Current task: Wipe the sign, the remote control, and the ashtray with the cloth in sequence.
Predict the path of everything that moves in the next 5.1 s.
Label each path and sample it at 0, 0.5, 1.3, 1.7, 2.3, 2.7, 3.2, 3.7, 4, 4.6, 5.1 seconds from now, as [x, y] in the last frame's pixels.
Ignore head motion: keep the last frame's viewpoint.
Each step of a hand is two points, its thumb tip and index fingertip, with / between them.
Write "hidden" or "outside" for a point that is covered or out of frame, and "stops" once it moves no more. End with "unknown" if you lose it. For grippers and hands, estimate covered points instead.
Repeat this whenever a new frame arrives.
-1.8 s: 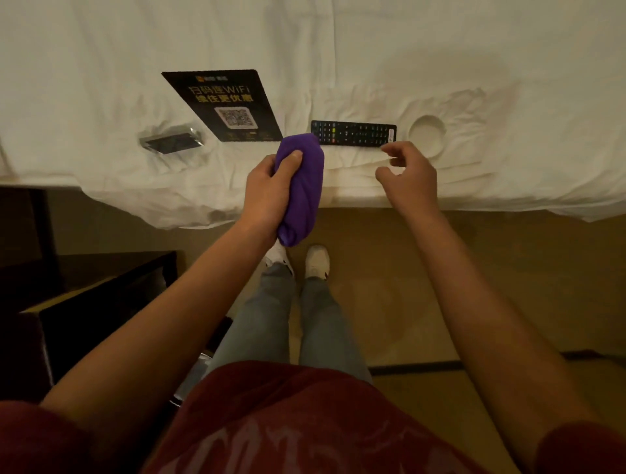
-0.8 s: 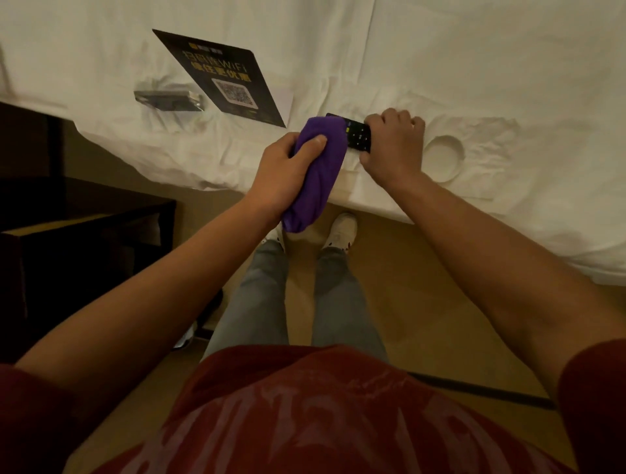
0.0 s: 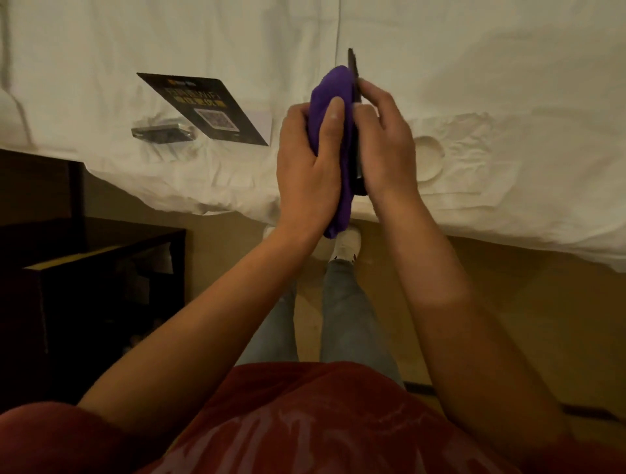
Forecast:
purple cloth: [337, 147] [296, 139] [328, 184] [304, 142] [311, 175] [313, 175] [279, 120] [267, 202] [284, 221] [291, 205] [331, 206]
black remote control: [355, 122] [313, 211] [343, 139] [324, 196] [349, 105] [293, 115] [284, 174] [326, 148] [314, 143] [328, 137] [328, 137]
left hand: [333, 106]/[334, 116] [266, 101]/[287, 114] [299, 137]/[324, 141] [273, 93]/[296, 105] [287, 130]/[306, 148] [295, 133]/[301, 139] [251, 72]/[263, 88] [247, 163]/[256, 173] [269, 182]/[278, 189] [280, 163]/[286, 173] [323, 165]/[320, 155]
right hand: [360, 103]/[356, 81] [306, 216]/[324, 169] [351, 147]/[346, 145] [325, 201]/[339, 161] [351, 106]/[360, 94] [337, 124]/[325, 118] [315, 185]/[320, 153] [356, 164]/[354, 155] [345, 144]/[345, 146] [424, 118]/[436, 105] [438, 164]/[446, 155]

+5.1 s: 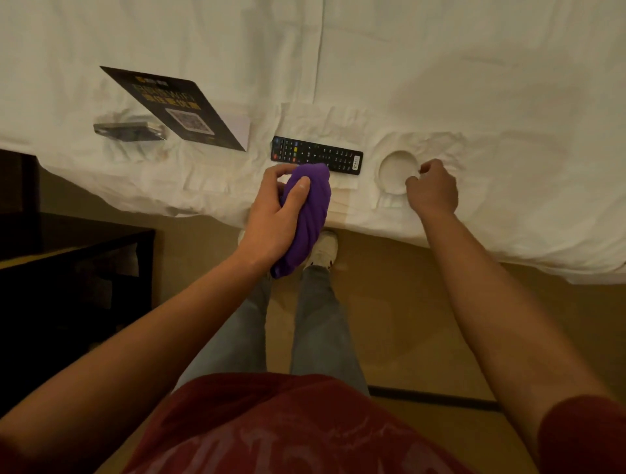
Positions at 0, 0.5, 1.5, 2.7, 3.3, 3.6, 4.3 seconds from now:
purple cloth: [308, 219] [325, 210] [361, 178] [343, 163] [328, 180] [343, 173] [329, 170]
round white ashtray: [398, 173] [397, 158] [402, 154] [366, 210] [357, 227] [365, 231] [372, 210]
left hand: [302, 177]/[298, 166] [330, 167]/[335, 165] [356, 128]/[364, 120] [314, 106]/[331, 110] [314, 121]/[324, 123] [340, 123]/[350, 134] [310, 119]/[321, 122]
right hand: [414, 179]/[423, 170] [414, 169]/[413, 158] [384, 148]/[405, 123] [374, 159]/[365, 141] [342, 194]/[346, 185] [367, 190]/[366, 183] [375, 195]/[382, 184]

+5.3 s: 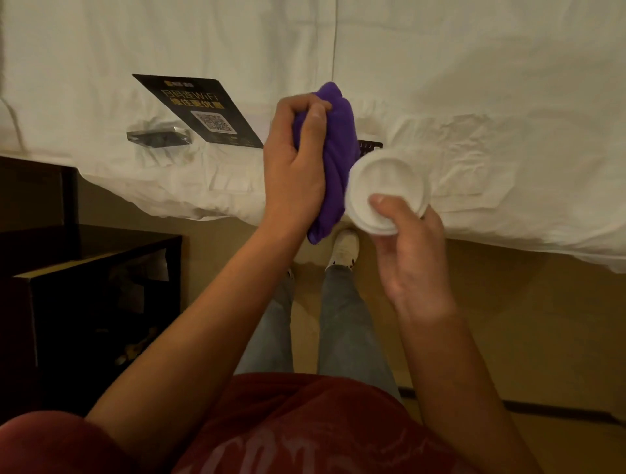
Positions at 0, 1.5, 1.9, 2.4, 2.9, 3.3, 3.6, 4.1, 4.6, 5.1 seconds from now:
purple cloth: [336, 161] [380, 217] [349, 188] [344, 223] [338, 229] [345, 203] [333, 233] [342, 216] [329, 200] [383, 232]
round white ashtray: [387, 192] [419, 148] [412, 168] [384, 176] [376, 177] [364, 175] [367, 187] [381, 183] [414, 190] [422, 157]
left hand: [315, 115]/[326, 115] [372, 177]/[380, 180] [338, 142]/[350, 143] [353, 146]/[369, 154] [348, 157]/[368, 155] [330, 146]/[341, 153] [338, 163]/[349, 166] [340, 159]/[353, 168] [313, 147]/[326, 152] [369, 179]/[378, 188]
right hand: [372, 201]/[383, 178] [432, 133]/[412, 141] [417, 160]/[405, 153] [365, 168]/[386, 128] [350, 165]/[368, 134] [361, 148]/[345, 144] [345, 176]/[362, 149] [360, 172]/[349, 163] [422, 176]/[414, 176] [437, 157]/[431, 166]

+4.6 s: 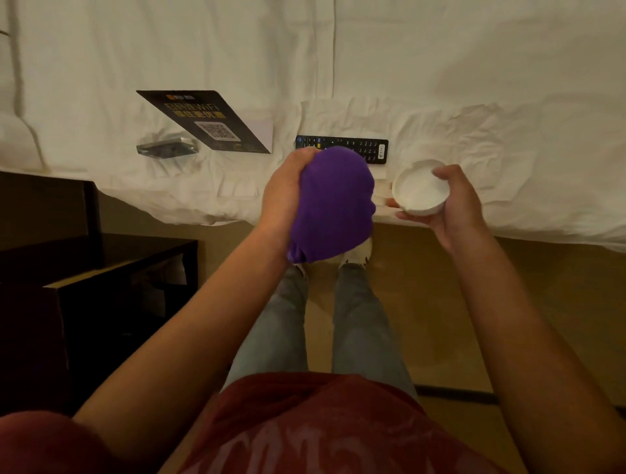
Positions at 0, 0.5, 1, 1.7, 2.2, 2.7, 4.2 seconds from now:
purple cloth: [333, 203] [387, 234] [385, 219] [359, 196] [278, 200] [208, 201] [27, 288]
round white ashtray: [422, 188] [430, 152] [438, 156] stops
left hand: [313, 151]/[327, 155] [372, 180]/[382, 188] [373, 167]/[381, 174] [340, 143]/[354, 146] [214, 157]/[229, 152] [114, 181]/[140, 177] outside
right hand: [429, 173]/[421, 172] [445, 152]/[439, 160] [455, 166]/[467, 152] [383, 138]/[359, 152] [230, 179]/[246, 163] [119, 179]/[141, 152] outside

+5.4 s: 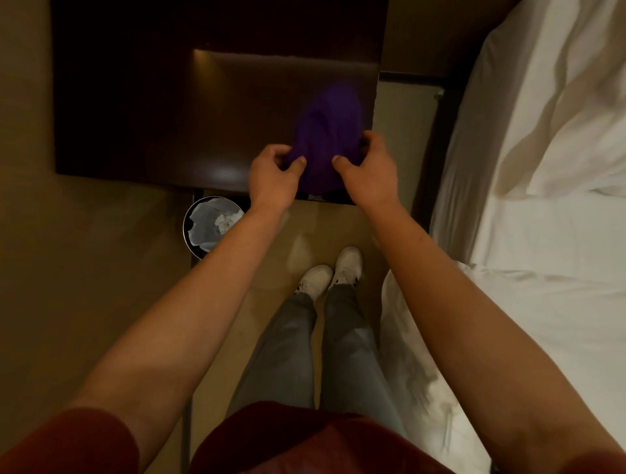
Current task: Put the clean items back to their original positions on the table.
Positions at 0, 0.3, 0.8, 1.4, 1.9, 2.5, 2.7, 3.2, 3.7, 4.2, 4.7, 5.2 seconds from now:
purple cloth: [326, 140] [331, 141] [332, 151] stops
black WiFi QR code sign: outside outside outside outside outside outside outside outside [556, 445] [446, 251] [357, 63] outside
small dark acrylic sign block: [511, 385] [511, 385] [511, 385] [511, 385] [511, 385] [510, 398] [511, 397] [525, 418] [478, 341] [349, 181] [254, 46] outside
left hand: [303, 156]/[293, 149] [310, 156]/[292, 143] [398, 213]/[393, 189] [508, 387]/[534, 376] [528, 412]/[562, 413] [519, 411]/[526, 410] [525, 413]/[529, 411] [545, 444]/[556, 440] [489, 361]/[510, 357] [343, 188]/[378, 181] [242, 43]/[277, 25] outside
right hand: [335, 155]/[364, 132] [345, 157]/[378, 143] [443, 247]/[485, 231] [493, 471]/[518, 471] outside outside outside outside [539, 457]/[543, 440] [442, 283]/[446, 266] [371, 114]/[376, 99] outside

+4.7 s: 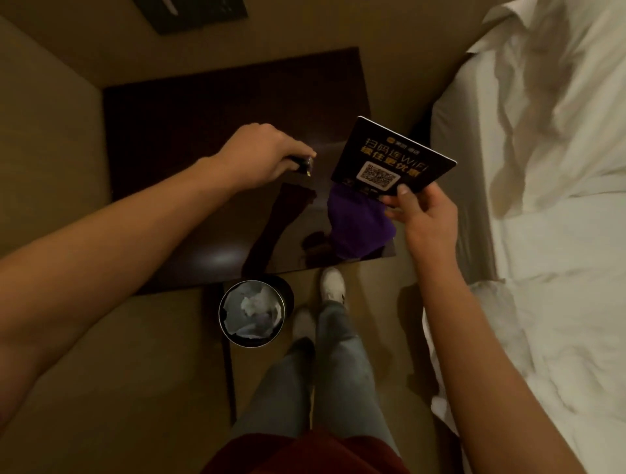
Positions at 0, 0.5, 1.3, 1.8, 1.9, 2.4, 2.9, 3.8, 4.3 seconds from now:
black WiFi QR code sign: [388, 160] [329, 104] [224, 63] [202, 55] [197, 60] [194, 63] [193, 62] [181, 69] [181, 69]
small dark acrylic sign block: [301, 163] [245, 104] [144, 75] [135, 80] [135, 83] [136, 90] [136, 92] [123, 83] [123, 83]
left hand: [299, 165]/[321, 148] [240, 102]/[253, 80] [135, 73]/[147, 55] [126, 76]/[137, 59] [126, 80]/[136, 62] [127, 85]/[137, 70] [123, 94]/[138, 79] [122, 74]/[97, 41] [201, 98]/[167, 68]
right hand: [405, 189]/[402, 178] [346, 118]/[341, 109] [234, 63]/[230, 57] [205, 57]/[202, 51] [202, 59]/[197, 53] [195, 64]/[191, 58] [195, 70]/[195, 64] [215, 57]/[220, 25] [266, 58]/[266, 5]

